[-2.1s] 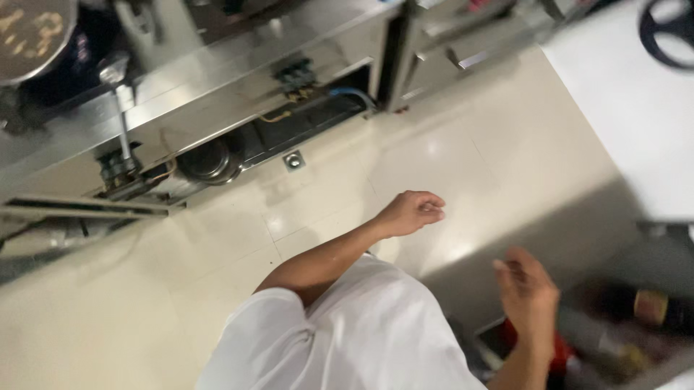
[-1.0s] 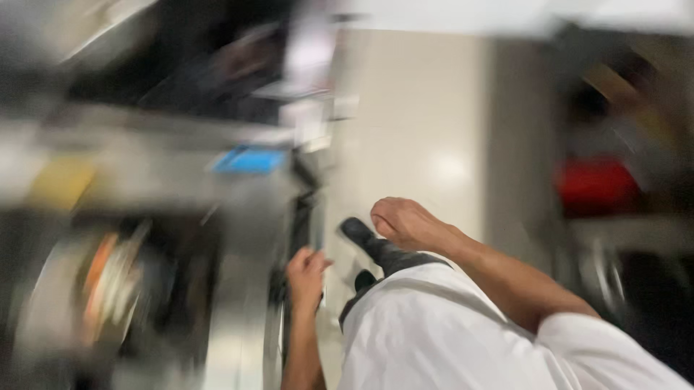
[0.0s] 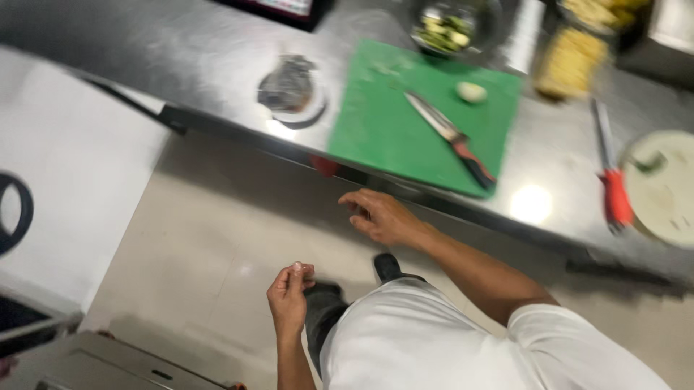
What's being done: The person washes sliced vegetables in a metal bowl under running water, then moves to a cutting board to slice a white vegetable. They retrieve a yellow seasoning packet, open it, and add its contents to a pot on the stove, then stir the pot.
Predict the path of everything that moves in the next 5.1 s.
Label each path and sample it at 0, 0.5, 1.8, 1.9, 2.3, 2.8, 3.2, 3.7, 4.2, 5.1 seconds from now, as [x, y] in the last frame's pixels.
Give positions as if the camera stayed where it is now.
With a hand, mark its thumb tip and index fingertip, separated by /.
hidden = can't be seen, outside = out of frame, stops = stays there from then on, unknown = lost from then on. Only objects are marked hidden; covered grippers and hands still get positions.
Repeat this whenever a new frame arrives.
left hand: [297, 265]/[308, 265] [125, 204]/[133, 208] outside outside outside outside outside outside outside outside
right hand: [353, 221]/[342, 201] [151, 154]/[146, 144] outside outside outside outside outside outside outside outside

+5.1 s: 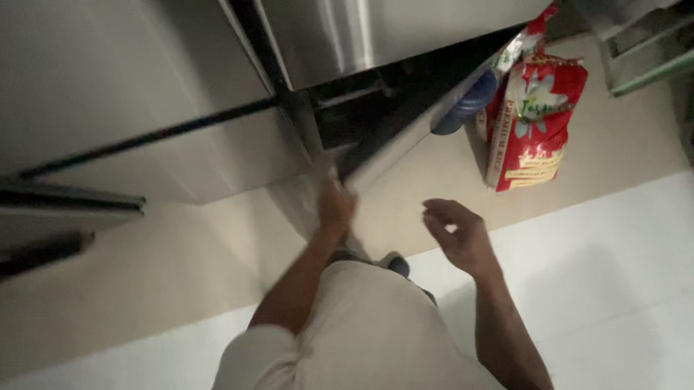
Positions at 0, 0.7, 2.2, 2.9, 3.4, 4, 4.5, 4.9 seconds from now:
peeled white radish piece: hidden hidden hidden hidden hidden hidden [365, 112] [396, 141]
steel fridge door with blue lining: [434, 117] [516, 142] stops
left hand: [355, 188]/[334, 168] [361, 152]/[359, 142] [363, 91]/[355, 73] [346, 96]/[340, 92] [351, 115]/[349, 108] [340, 84]/[336, 83] [372, 109]/[369, 108] [408, 144]/[397, 136]
right hand: [427, 219]/[428, 204] [419, 152]/[407, 153] [391, 96]/[408, 83] [386, 101]/[397, 83] [400, 97]/[412, 83] [402, 96]/[417, 86] [403, 96]/[415, 82] [408, 102]/[415, 78]

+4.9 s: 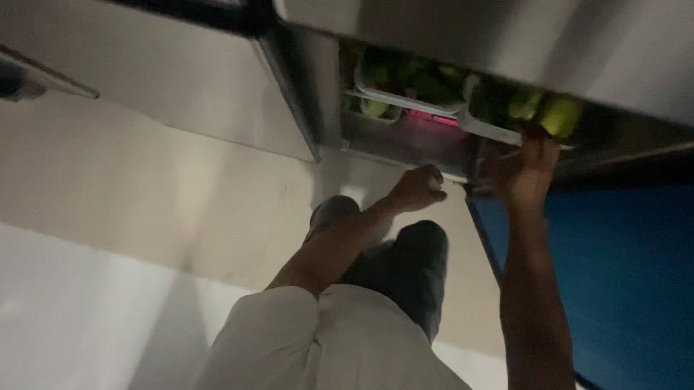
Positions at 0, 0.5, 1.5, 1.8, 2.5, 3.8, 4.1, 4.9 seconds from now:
peeled white radish piece: [435, 183] [351, 244] outside outside outside hidden hidden hidden
steel fridge door with blue lining: [613, 276] [627, 272] [413, 177] hidden hidden hidden hidden hidden
left hand: [448, 196]/[441, 178] [368, 259]/[359, 241] outside outside outside unknown
right hand: [486, 143]/[519, 114] outside [337, 136]/[397, 131] [6, 237]/[42, 233] outside outside outside unknown

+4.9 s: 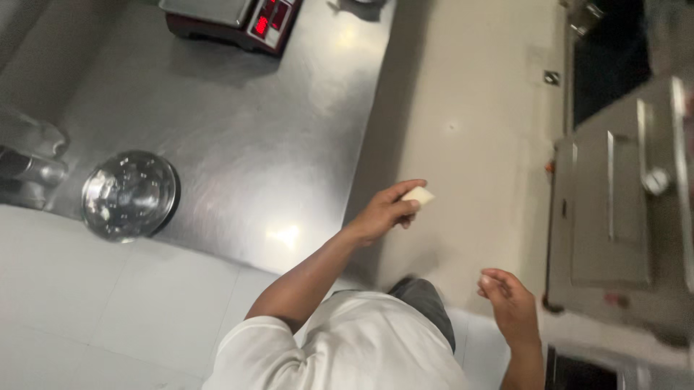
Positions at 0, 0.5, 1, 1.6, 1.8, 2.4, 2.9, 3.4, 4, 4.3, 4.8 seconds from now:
peeled white radish piece: [419, 196] [405, 32] outside outside outside outside outside outside outside outside outside
left hand: [420, 202]/[428, 181] [406, 36]/[396, 30] outside outside outside outside outside outside outside outside outside
right hand: [482, 271]/[481, 267] [486, 49]/[484, 52] outside outside outside outside outside outside outside outside outside

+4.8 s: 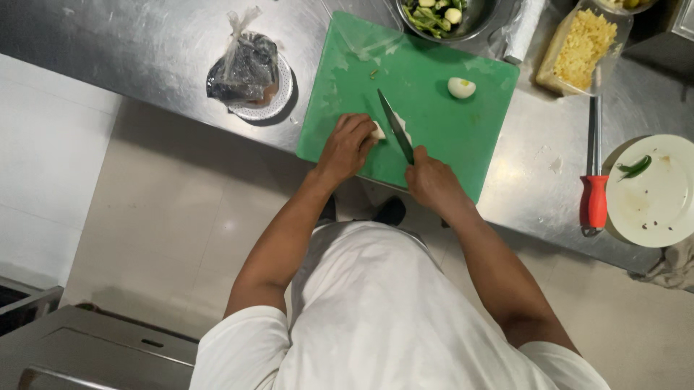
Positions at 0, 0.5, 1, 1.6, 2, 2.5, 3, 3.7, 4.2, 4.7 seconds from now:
kitchen knife with dark handle: [403, 141] [397, 137] [406, 150] [426, 158] [403, 178] [384, 183] [396, 168] [359, 184] [373, 196] [353, 189]
peeled white radish piece: [376, 131] [378, 132] [379, 135] [376, 141] [364, 146] [359, 153] [355, 161] [352, 168] [345, 165] [343, 168]
white radish slices: [401, 125] [401, 125] [401, 125] [420, 130] [399, 152] stops
left hand: [376, 141]/[378, 125] [381, 136]/[386, 121] [381, 143]/[384, 127] [378, 149]/[375, 133] [367, 157]/[362, 144] [359, 160]/[362, 149] [357, 169]/[356, 161] [355, 173]/[355, 164] [348, 176]/[347, 167] [347, 179]/[349, 169]
right hand: [405, 168]/[416, 162] [401, 166]/[409, 159] [415, 178]/[426, 175] [429, 184]/[439, 181] [412, 205]/[423, 202] [401, 208]/[409, 205] [401, 188]/[411, 183] [374, 198]/[381, 191] [389, 211]/[400, 208] [370, 201]/[376, 198]

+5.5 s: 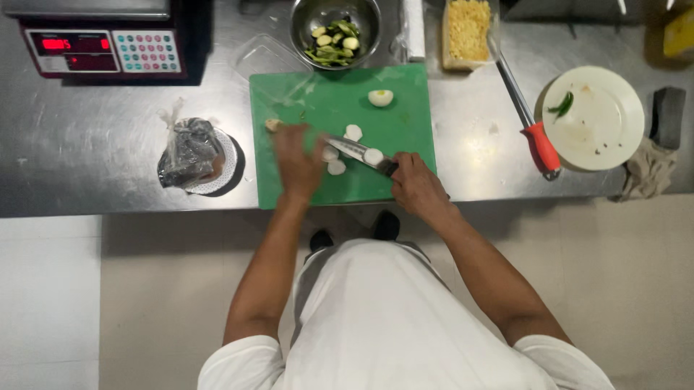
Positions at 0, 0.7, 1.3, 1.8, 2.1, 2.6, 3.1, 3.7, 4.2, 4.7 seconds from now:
kitchen knife with dark handle: [376, 161] [414, 192] [355, 188] [322, 193] [321, 193] [351, 146] hidden hidden hidden hidden
peeled white radish piece: [273, 126] [269, 146] [269, 146] [269, 146] [269, 146] [269, 146] hidden hidden hidden hidden
white radish slices: [346, 151] [343, 152] [338, 153] [302, 149] [274, 148] [251, 273] outside outside outside outside
left hand: [331, 134]/[317, 121] [339, 167]/[322, 147] [366, 144]/[357, 125] [276, 129]/[282, 114] [227, 145]/[242, 115] [212, 303]/[207, 276] outside outside outside outside
right hand: [395, 181]/[395, 157] [424, 211]/[426, 199] [350, 202]/[347, 188] [333, 225]/[331, 188] [367, 230]/[343, 200] [378, 160]/[358, 145] outside outside outside outside

